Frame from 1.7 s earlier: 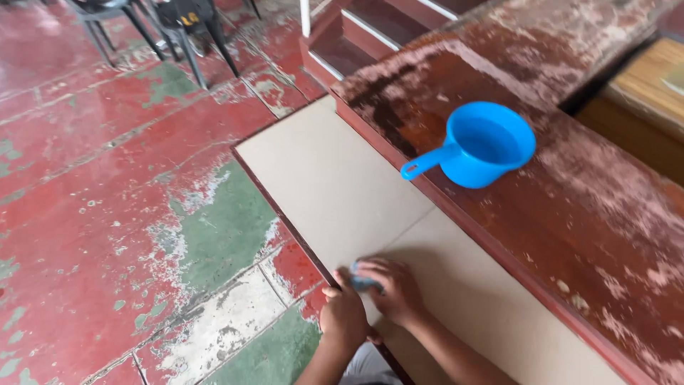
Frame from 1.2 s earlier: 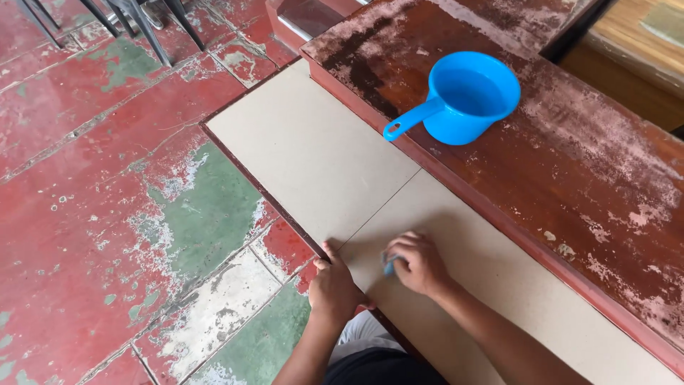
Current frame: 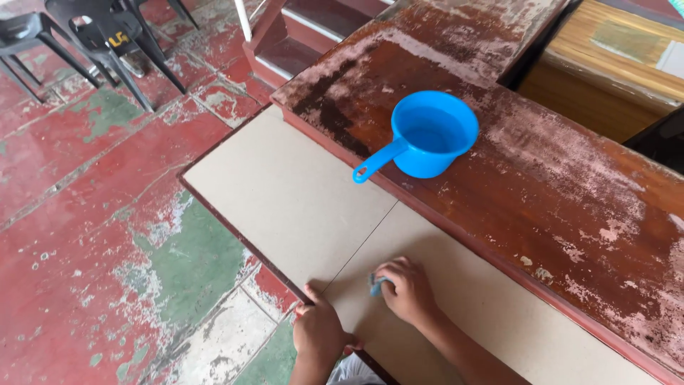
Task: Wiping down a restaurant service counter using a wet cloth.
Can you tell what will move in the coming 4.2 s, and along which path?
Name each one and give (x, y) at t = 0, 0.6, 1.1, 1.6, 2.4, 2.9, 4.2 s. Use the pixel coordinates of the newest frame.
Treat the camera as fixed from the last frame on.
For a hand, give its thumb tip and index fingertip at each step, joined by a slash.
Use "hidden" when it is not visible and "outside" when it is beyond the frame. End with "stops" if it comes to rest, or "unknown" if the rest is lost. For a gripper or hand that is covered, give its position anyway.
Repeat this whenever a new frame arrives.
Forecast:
blue and white striped cloth: (377, 283) (372, 258) (386, 257) (388, 217) (404, 254) (423, 269) (389, 227)
left hand: (362, 350)/(298, 285) (365, 338)/(303, 287) (403, 292)/(368, 235) (401, 294)/(369, 235) (400, 296)/(367, 238) (400, 291)/(369, 238) (364, 312)/(364, 258)
right hand: (383, 283)/(376, 279) (385, 263)/(379, 247) (390, 253)/(386, 250) (397, 225)/(397, 213) (418, 261)/(415, 243) (424, 273)/(422, 266) (393, 237)/(393, 217)

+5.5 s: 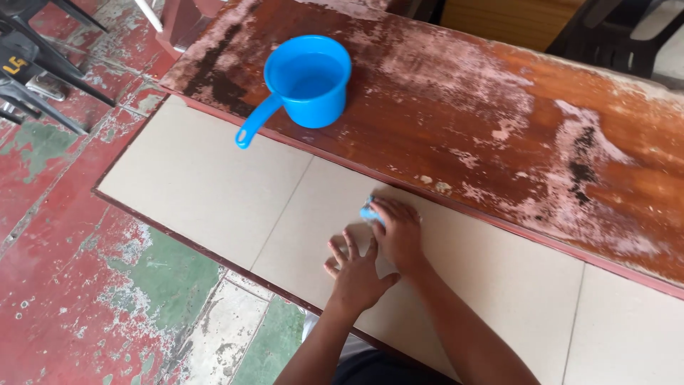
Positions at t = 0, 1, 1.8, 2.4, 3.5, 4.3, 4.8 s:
blue plastic water dipper: (307, 84) (307, 84) (307, 84) (307, 84) (307, 84) (307, 84) (322, 88)
blue and white striped cloth: (371, 212) (540, 286) (501, 296) (314, 219) (486, 349) (292, 269) (319, 212)
left hand: (400, 282)/(372, 234) (461, 343)/(465, 337) (434, 381)/(437, 379) (311, 280)/(313, 250) outside (254, 156)/(289, 163) (275, 144)/(310, 166)
right hand: (377, 220)/(373, 200) (542, 299)/(547, 274) (496, 303)/(513, 278) (300, 235)/(311, 206) (480, 360)/(500, 342) (293, 287)/(292, 261) (329, 212)/(333, 188)

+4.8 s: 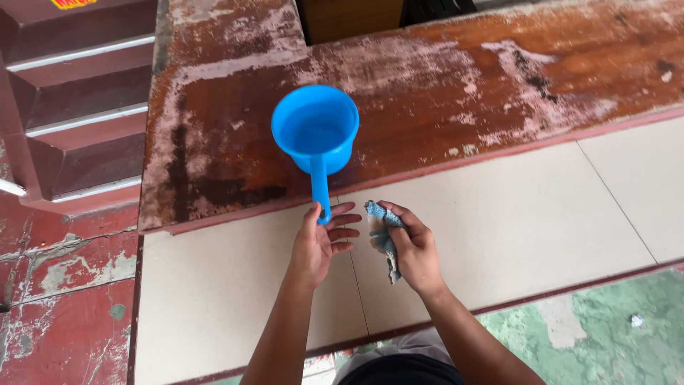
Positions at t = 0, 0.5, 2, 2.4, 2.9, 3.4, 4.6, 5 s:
blue plastic water dipper: (316, 133) (320, 135) (628, 315) outside outside outside outside outside
blue and white striped cloth: (385, 235) (357, 188) (567, 375) outside outside outside outside outside
left hand: (314, 203)/(348, 203) (336, 159)/(341, 172) (582, 376)/(580, 358) outside outside outside outside outside
right hand: (395, 229)/(382, 207) (362, 182)/(355, 165) (615, 308)/(642, 313) outside outside outside outside outside

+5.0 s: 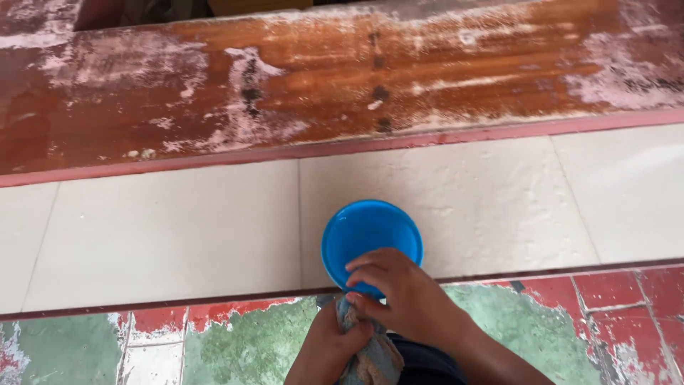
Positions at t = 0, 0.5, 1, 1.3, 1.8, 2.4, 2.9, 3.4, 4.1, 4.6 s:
blue plastic water dipper: (371, 244) (285, 89) (293, 57) (303, 59) (311, 67) stops
blue and white striped cloth: (369, 344) (305, 194) (307, 140) (335, 139) (342, 213) (354, 230) (377, 241) (380, 274) (345, 251) (331, 277)
left hand: (367, 324)/(370, 305) (311, 170)/(321, 158) (305, 110)/(323, 113) (290, 115)/(327, 123) (336, 215)/(336, 198) (338, 218)/(335, 211) (368, 247)/(361, 224) (376, 259)/(371, 243) (286, 247)/(285, 247) (291, 245)/(288, 241)
right hand: (353, 304)/(356, 286) (313, 187)/(319, 161) (284, 148)/(316, 109) (339, 139)/(344, 123) (366, 207)/(344, 209) (390, 218)/(374, 220) (417, 225)/(395, 232) (402, 239)/(367, 244) (349, 272)/(345, 252) (343, 292)/(327, 262)

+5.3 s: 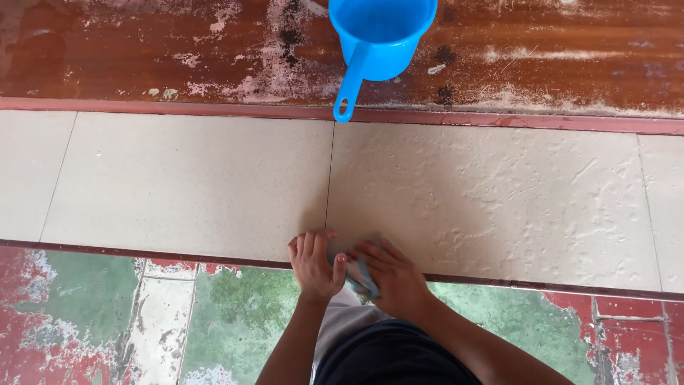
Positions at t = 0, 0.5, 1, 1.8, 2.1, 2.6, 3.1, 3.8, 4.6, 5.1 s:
blue and white striped cloth: (361, 272) (381, 245) (373, 240) (393, 270) (390, 251) (374, 267) (365, 238) (388, 272) (380, 253) (437, 265)
left hand: (344, 251)/(334, 233) (346, 249)/(335, 235) (350, 241)/(348, 234) (391, 255)/(383, 236) (390, 259)/(383, 236) (361, 256)/(347, 229) (370, 259)/(353, 230) (374, 263)/(362, 244) (360, 257)/(351, 262) (389, 239)/(381, 234)
right hand: (362, 288)/(351, 258) (390, 260)/(378, 236) (388, 255)/(384, 241) (396, 287)/(387, 256) (400, 268)/(391, 245) (380, 278)/(365, 255) (367, 255)/(365, 228) (396, 297)/(379, 258) (386, 269)/(381, 249) (452, 281)/(435, 256)

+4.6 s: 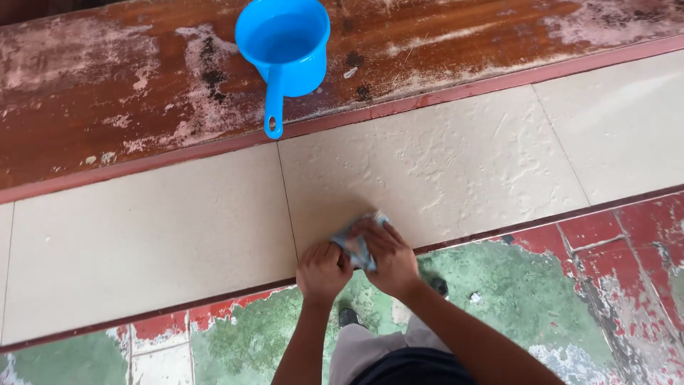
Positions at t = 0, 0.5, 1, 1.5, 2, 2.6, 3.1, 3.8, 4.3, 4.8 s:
blue and white striped cloth: (359, 243) (411, 240) (421, 215) (430, 232) (457, 236) (455, 222) (456, 210) (465, 229) (481, 235) (480, 220)
left hand: (342, 253)/(335, 259) (363, 230)/(355, 228) (379, 232)/(368, 228) (380, 233)/(369, 231) (416, 232)/(407, 226) (409, 236)/(395, 222) (408, 236)/(398, 225) (404, 235)/(394, 222) (452, 214)/(441, 207) (456, 218)/(449, 214)
right hand: (368, 257)/(359, 238) (428, 250)/(407, 232) (437, 225)/(420, 206) (439, 239)/(425, 225) (470, 244)/(445, 228) (470, 228)/(450, 212) (466, 223)/(458, 202) (471, 244)/(461, 220) (482, 248)/(475, 225) (493, 232)/(480, 205)

